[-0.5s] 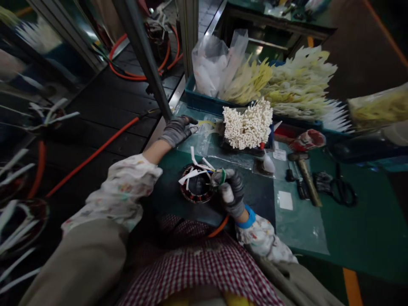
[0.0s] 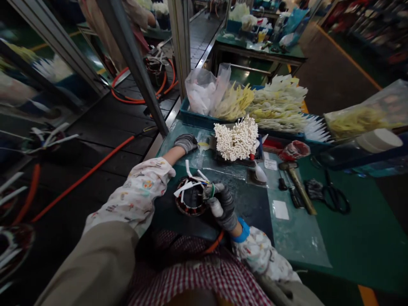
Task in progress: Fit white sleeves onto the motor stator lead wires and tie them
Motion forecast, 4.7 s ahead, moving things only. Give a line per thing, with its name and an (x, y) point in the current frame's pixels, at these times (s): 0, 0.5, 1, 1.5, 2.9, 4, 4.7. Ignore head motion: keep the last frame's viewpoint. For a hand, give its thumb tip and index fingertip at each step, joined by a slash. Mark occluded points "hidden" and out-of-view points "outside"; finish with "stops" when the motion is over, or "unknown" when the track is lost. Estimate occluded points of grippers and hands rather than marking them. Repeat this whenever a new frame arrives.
motor stator with orange cable: (192, 196) (194, 195) (193, 195) (196, 194) (202, 207) (208, 207) (206, 204)
curved yellow adhesive strip: (203, 144) (185, 162) (207, 199) hidden hidden hidden hidden
left hand: (201, 146)/(195, 145) (183, 169)/(188, 161) (196, 214)/(207, 204) (175, 196)/(174, 184) (198, 224)/(199, 192) (204, 226)/(207, 192) (211, 222)/(201, 191)
right hand: (205, 197)/(207, 192) (230, 192)/(224, 192) (229, 193)/(223, 191) (190, 208)/(186, 204) (213, 220)/(204, 213) (210, 214)/(216, 190) unknown

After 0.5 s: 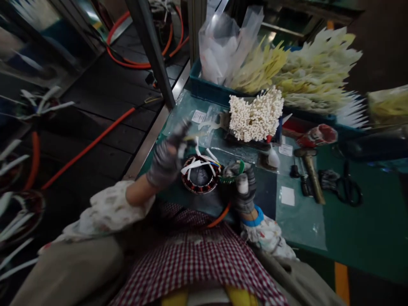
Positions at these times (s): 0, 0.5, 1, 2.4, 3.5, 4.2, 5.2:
motor stator with orange cable: (201, 174) (200, 175) (202, 174) (208, 187) (215, 187) (212, 184) (216, 186)
black-handled screwdriver: (306, 185) (306, 185) (306, 185) (306, 185) (306, 185) hidden (248, 215)
curved yellow adhesive strip: (193, 139) (213, 179) hidden hidden hidden hidden hidden
left hand: (190, 147)/(196, 139) (201, 193)/(213, 184) (180, 173)/(180, 161) (203, 202)/(207, 172) (210, 205)/(216, 172) (216, 201)/(209, 171) (216, 205)/(210, 181)
right hand: (240, 175)/(233, 174) (239, 176)/(233, 173) (195, 187)/(191, 182) (218, 199)/(210, 192) (215, 193)/(224, 172) unknown

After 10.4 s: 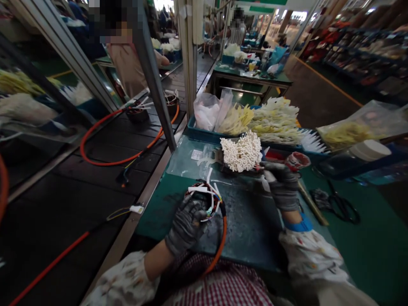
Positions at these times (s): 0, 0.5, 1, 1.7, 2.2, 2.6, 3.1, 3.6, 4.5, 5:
thin pale backing strip: hidden (228, 215) (248, 228) (272, 244) (279, 172) (268, 155) hidden hidden hidden hidden
left hand: (201, 215)/(206, 215) (206, 218)/(208, 214) (209, 218)/(207, 214) (210, 218)/(204, 215) (209, 217)/(206, 216) (209, 217)/(206, 216) (210, 218)/(209, 215) stops
right hand: (263, 168)/(264, 167) (250, 200)/(249, 199) unknown

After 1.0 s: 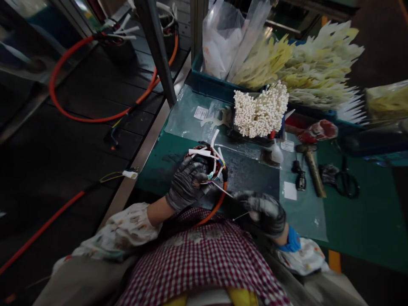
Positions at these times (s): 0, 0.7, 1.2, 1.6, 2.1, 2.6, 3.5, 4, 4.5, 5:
thin pale backing strip: (247, 195) (265, 208) (308, 141) (294, 118) hidden hidden hidden hidden hidden hidden
left hand: (208, 181)/(206, 178) (209, 181)/(203, 178) (208, 180)/(205, 179) (208, 180)/(206, 179) (209, 181)/(208, 179) (210, 182)/(210, 176) (210, 183)/(212, 176) (211, 183)/(210, 177) (210, 181)/(211, 177) (185, 172)/(200, 176)

